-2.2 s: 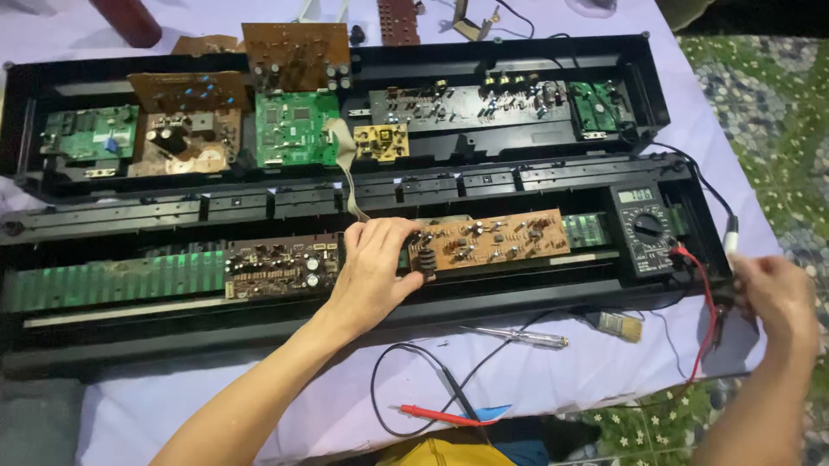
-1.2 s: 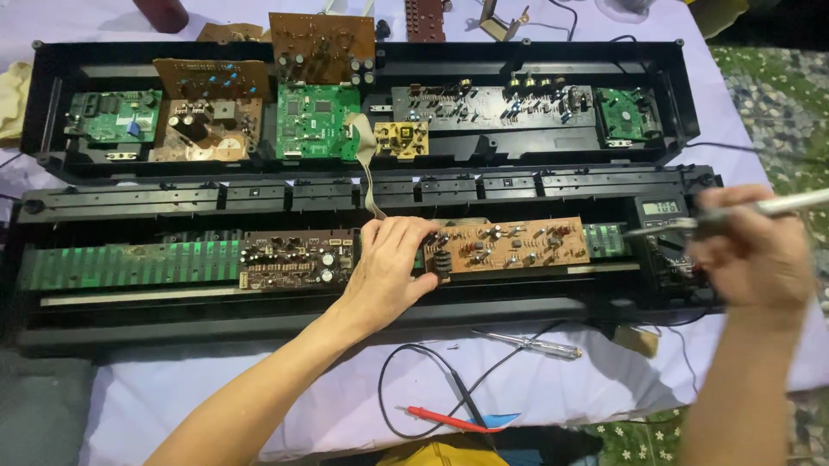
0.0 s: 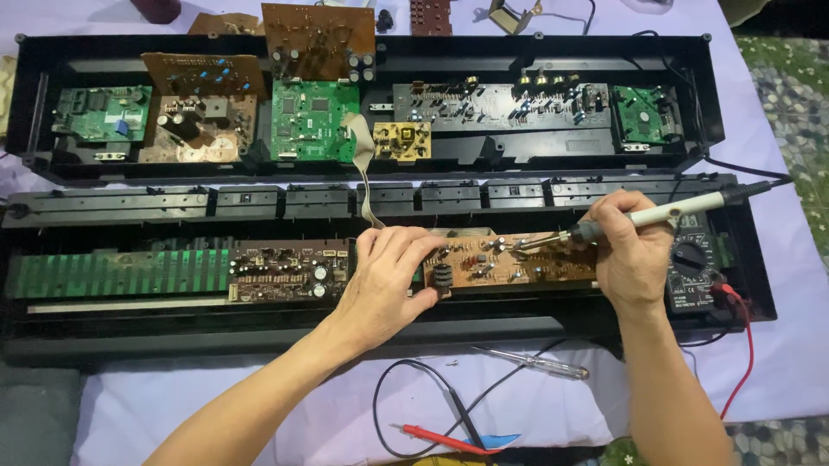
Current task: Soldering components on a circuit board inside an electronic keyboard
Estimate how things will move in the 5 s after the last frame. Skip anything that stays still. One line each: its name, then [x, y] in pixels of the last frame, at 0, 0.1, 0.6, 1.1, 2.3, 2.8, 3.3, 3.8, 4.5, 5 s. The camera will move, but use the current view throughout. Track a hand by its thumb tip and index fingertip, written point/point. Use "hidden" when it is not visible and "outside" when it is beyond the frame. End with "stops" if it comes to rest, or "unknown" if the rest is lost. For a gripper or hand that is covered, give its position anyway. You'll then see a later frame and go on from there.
white-handled soldering iron: [635, 220] [636, 219] [638, 222] [638, 223] [642, 217] [638, 216] [661, 215] [654, 214] stops
right hand: [604, 202]/[603, 219] [609, 201]/[608, 217] [606, 204]/[605, 219] [607, 205]/[602, 221] [606, 200]/[605, 215] [608, 198]/[598, 211] [644, 190]/[622, 213] [630, 187]/[618, 212] stops

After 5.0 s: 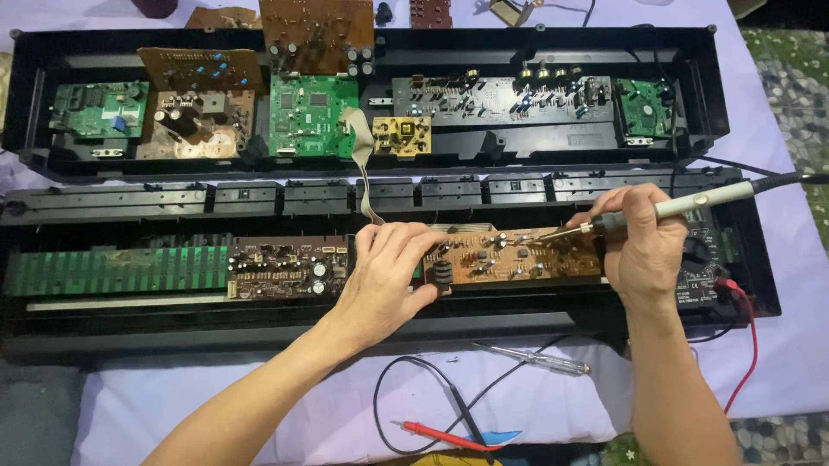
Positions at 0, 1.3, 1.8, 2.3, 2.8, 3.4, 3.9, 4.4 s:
white-handled soldering iron: [654, 211] [645, 211] [649, 214] [623, 224] [624, 224] [625, 223] stops
right hand: [632, 187]/[615, 210] [619, 190]/[608, 212] [618, 194]/[604, 213] [581, 212]/[575, 209] [579, 213]/[580, 212] [578, 215]/[580, 215] [586, 212]/[585, 214] [590, 212]/[590, 216]

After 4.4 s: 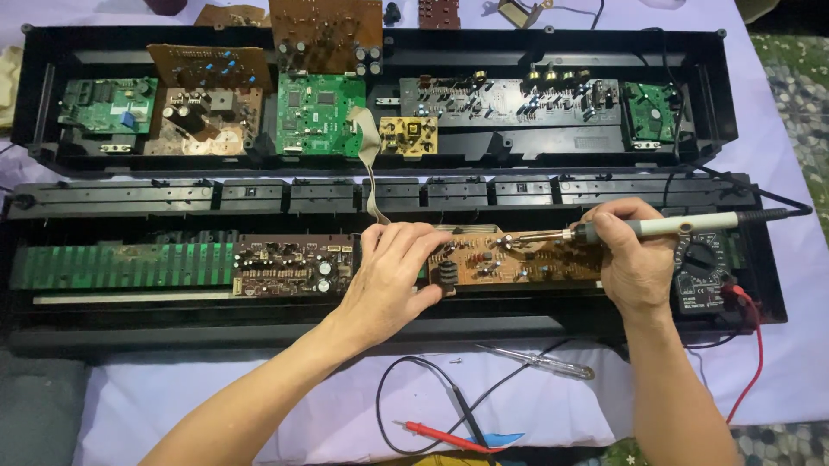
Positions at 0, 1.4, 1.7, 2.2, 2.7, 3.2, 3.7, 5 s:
white-handled soldering iron: [637, 228] [633, 227] [630, 229] [629, 230] [635, 228] [634, 229] [636, 229] [616, 241]
right hand: [596, 216]/[596, 220] [593, 215]/[590, 219] [587, 218]/[586, 219] [586, 217]/[586, 219] [594, 215]/[593, 218] [593, 216]/[593, 218] [600, 215]/[596, 220] [569, 233]/[570, 236]

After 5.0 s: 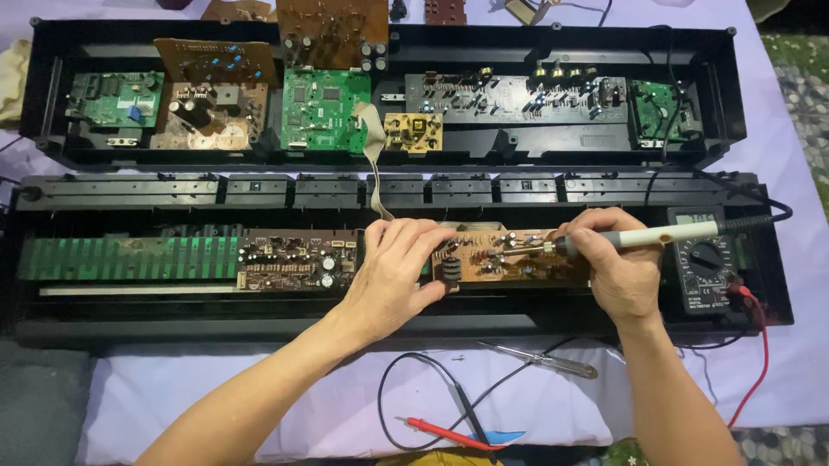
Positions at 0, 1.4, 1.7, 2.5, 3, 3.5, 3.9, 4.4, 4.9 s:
white-handled soldering iron: [622, 239] [662, 228] [671, 225] [732, 213] [728, 212] [729, 211] [729, 211] [719, 211] [719, 211]
right hand: [574, 231]/[574, 234] [623, 210]/[618, 224] [630, 206]/[624, 220] [696, 193]/[690, 210] [690, 194]/[685, 210] [692, 191]/[688, 209] [690, 193]/[691, 210] [680, 194]/[675, 214] [682, 195]/[680, 213]

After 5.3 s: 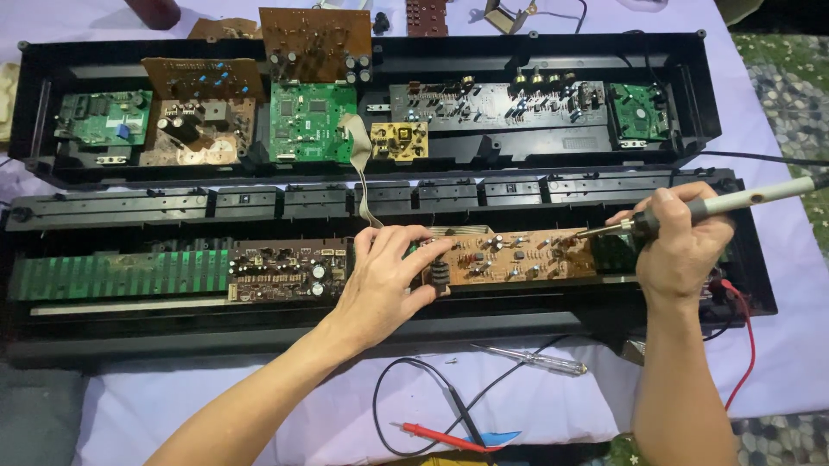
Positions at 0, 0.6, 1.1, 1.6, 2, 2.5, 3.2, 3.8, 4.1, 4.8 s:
white-handled soldering iron: [700, 207] [687, 207] [695, 210] [681, 209] [673, 212] [669, 210] [669, 213] [668, 218] [665, 227] [677, 217]
right hand: [662, 191]/[658, 209] [651, 192]/[649, 209] [654, 197]/[652, 215] [639, 199]/[636, 216] [633, 200]/[631, 215] [629, 197]/[626, 212] [624, 199]/[626, 214] [624, 202]/[625, 218] [626, 208]/[627, 223] [635, 201]/[636, 217]

